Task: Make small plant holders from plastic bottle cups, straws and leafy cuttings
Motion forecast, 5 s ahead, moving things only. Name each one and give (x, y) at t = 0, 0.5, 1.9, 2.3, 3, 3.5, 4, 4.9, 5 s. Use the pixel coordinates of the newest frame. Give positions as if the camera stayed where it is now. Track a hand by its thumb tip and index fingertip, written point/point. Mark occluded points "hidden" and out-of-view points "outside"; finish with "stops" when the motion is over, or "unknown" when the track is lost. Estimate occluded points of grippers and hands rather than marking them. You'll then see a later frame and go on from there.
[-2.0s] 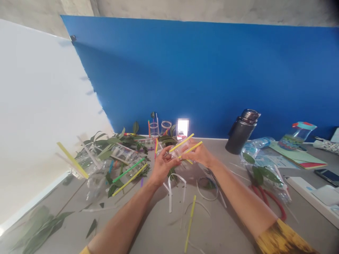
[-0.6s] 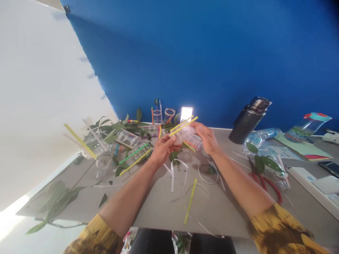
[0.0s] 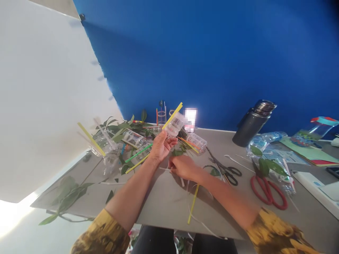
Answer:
clear plastic bottle cup with straws: (175, 123) (178, 127) (182, 132) (184, 132) (185, 136) stops
white straw: (165, 169) (192, 131) (189, 135) (190, 135) (188, 135) stops
left hand: (166, 129)/(171, 130) (170, 131)/(174, 130) (178, 137)/(179, 135) (182, 140)/(182, 135) (184, 142)/(182, 136) (184, 143)/(180, 136) (183, 141)/(179, 134) (183, 140)/(181, 137) (182, 139)/(181, 137)
right hand: (173, 170)/(170, 170) (190, 131)/(189, 135) (189, 132)/(193, 139) (189, 132)/(192, 137) (189, 133)/(191, 135) (189, 134)/(191, 139) (188, 134)/(189, 137) (189, 135)/(190, 133) (188, 135)/(190, 132)

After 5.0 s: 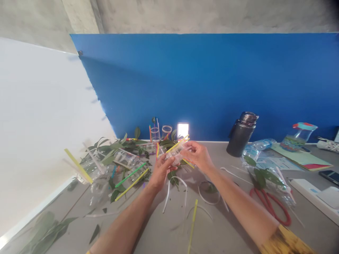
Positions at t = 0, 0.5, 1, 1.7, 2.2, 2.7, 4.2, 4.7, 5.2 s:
clear plastic bottle cup with straws: (176, 153) (176, 152) (177, 153) (175, 154) (176, 154) (175, 155) (172, 144) stops
pale pinkish-white straw: (185, 200) (185, 200) (185, 200) (185, 200) (185, 200) (185, 200) (185, 200) (183, 205) (181, 208)
left hand: (175, 156)/(175, 154) (177, 158)/(173, 151) (176, 158)/(172, 151) (176, 157)/(172, 153) (179, 159)/(169, 150) stops
right hand: (181, 152)/(183, 148) (180, 155)/(181, 154) (182, 155)/(185, 159) (182, 150)/(184, 157) (181, 155)/(181, 157) (180, 158)/(182, 160) (190, 169)/(193, 170) outside/(188, 247) (188, 203)/(183, 201)

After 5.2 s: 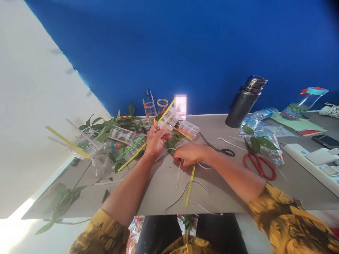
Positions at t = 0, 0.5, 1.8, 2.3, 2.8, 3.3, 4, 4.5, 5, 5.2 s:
clear plastic bottle cup with straws: (168, 119) (173, 121) (173, 125) (173, 123) (173, 123) (173, 124) (167, 120) (172, 123) (175, 124) (177, 126)
pale pinkish-white straw: (179, 174) (177, 134) (180, 125) (179, 122) (180, 123) (179, 125) (171, 122) (176, 124) (180, 125) (186, 129)
left hand: (167, 128)/(162, 126) (170, 129)/(168, 124) (173, 132)/(172, 128) (173, 131)/(171, 125) (173, 131)/(170, 126) (174, 133)/(171, 124) (166, 127)/(167, 123) (169, 129)/(172, 124) (174, 133)/(173, 125) (178, 136)/(174, 123)
right hand: (185, 170)/(180, 168) (186, 128)/(184, 133) (186, 121)/(186, 121) (180, 123)/(182, 123) (180, 122)/(180, 122) (180, 124)/(183, 128) (189, 112)/(191, 117) (181, 119)/(180, 125) (185, 119)/(183, 123) (183, 122)/(185, 126)

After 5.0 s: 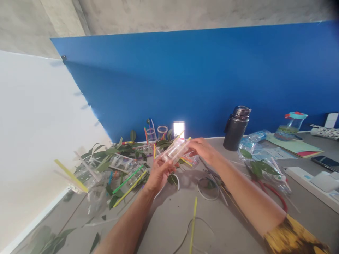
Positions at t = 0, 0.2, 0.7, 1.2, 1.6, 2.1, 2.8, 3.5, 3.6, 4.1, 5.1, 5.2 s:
clear plastic bottle cup with straws: (175, 151) (177, 152) (177, 153) (179, 153) (178, 153) (178, 151) (178, 153) (172, 149) (170, 149) (164, 147) (168, 147) (168, 145)
pale pinkish-white straw: (180, 152) (186, 155) (186, 156) (190, 158) (189, 157) (188, 154) (188, 157) (175, 150) (172, 150) hidden hidden hidden
yellow straw: (193, 224) (193, 224) (193, 224) (193, 224) (193, 224) (193, 224) (193, 224) (193, 224) (193, 224) (193, 227) (187, 208) (186, 181)
left hand: (174, 161)/(174, 151) (178, 164)/(174, 150) (178, 164)/(174, 150) (180, 167)/(172, 149) (179, 165)/(172, 149) (179, 164)/(173, 149) (179, 166)/(172, 149) (171, 160)/(167, 147) (168, 157)/(169, 148) (159, 154)/(166, 149) (164, 155)/(167, 152) (164, 154)/(167, 153)
right hand: (184, 146)/(183, 150) (183, 149)/(185, 152) (184, 149)/(184, 151) (184, 150)/(186, 155) (181, 149)/(187, 156) (181, 145)/(185, 152) (183, 148)/(186, 151) (189, 148)/(190, 152) (190, 168)/(191, 169) (194, 212)/(191, 208) (198, 197)/(197, 200) (198, 178)/(197, 181)

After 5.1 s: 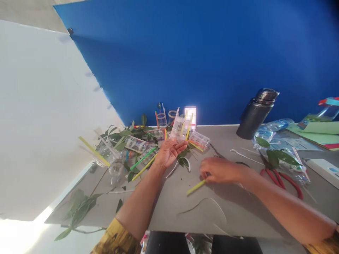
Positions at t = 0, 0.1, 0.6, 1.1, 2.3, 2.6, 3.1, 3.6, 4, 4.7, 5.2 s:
clear plastic bottle cup with straws: (180, 130) (180, 128) (183, 132) (186, 136) (184, 130) (185, 130) (185, 130) (184, 131) (184, 132) (182, 130) (181, 131)
yellow straw: (198, 186) (198, 162) (189, 134) (194, 139) (193, 132) (192, 129) (192, 128) (192, 128) (192, 128) (190, 128) (190, 130)
left hand: (177, 138)/(179, 136) (176, 137)/(179, 136) (178, 139)/(178, 139) (187, 146)/(184, 136) (185, 142)/(180, 132) (186, 144)/(180, 133) (185, 143)/(179, 132) (185, 143)/(180, 133) (186, 143)/(181, 133) (184, 140)/(180, 131) (183, 140)/(178, 130)
right hand: (208, 178)/(207, 180) (209, 161)/(209, 164) (197, 130)/(196, 133) (197, 130)/(196, 133) (190, 128)/(192, 133) (191, 127)/(192, 131) (191, 128)/(193, 134) (190, 127)/(193, 135) (191, 127)/(193, 136) (187, 130)/(188, 136) (185, 134)/(186, 120)

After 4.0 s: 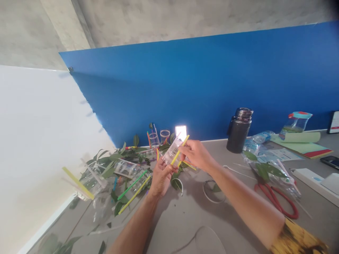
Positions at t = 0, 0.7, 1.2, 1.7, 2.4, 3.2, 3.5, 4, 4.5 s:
clear plastic bottle cup with straws: (174, 153) (172, 152) (171, 152) (169, 149) (172, 152) (171, 149) (171, 150) (168, 148) (179, 153)
yellow straw: (180, 150) (179, 150) (179, 152) (177, 151) (182, 153) (178, 151) (178, 152) (166, 147) (175, 153)
left hand: (176, 165)/(172, 154) (175, 162)/(171, 152) (174, 162)/(169, 152) (172, 161)/(166, 150) (174, 162)/(166, 148) (171, 162)/(168, 152) (169, 161)/(165, 151) (162, 158)/(165, 157) (166, 157)/(174, 159)
right hand: (180, 149)/(183, 157) (177, 151)/(178, 157) (176, 156)/(176, 141) (177, 158)/(173, 150) (176, 159)/(175, 162) (174, 147)/(178, 153) (175, 148)/(177, 150) (185, 141)/(187, 134) (178, 157)/(181, 134)

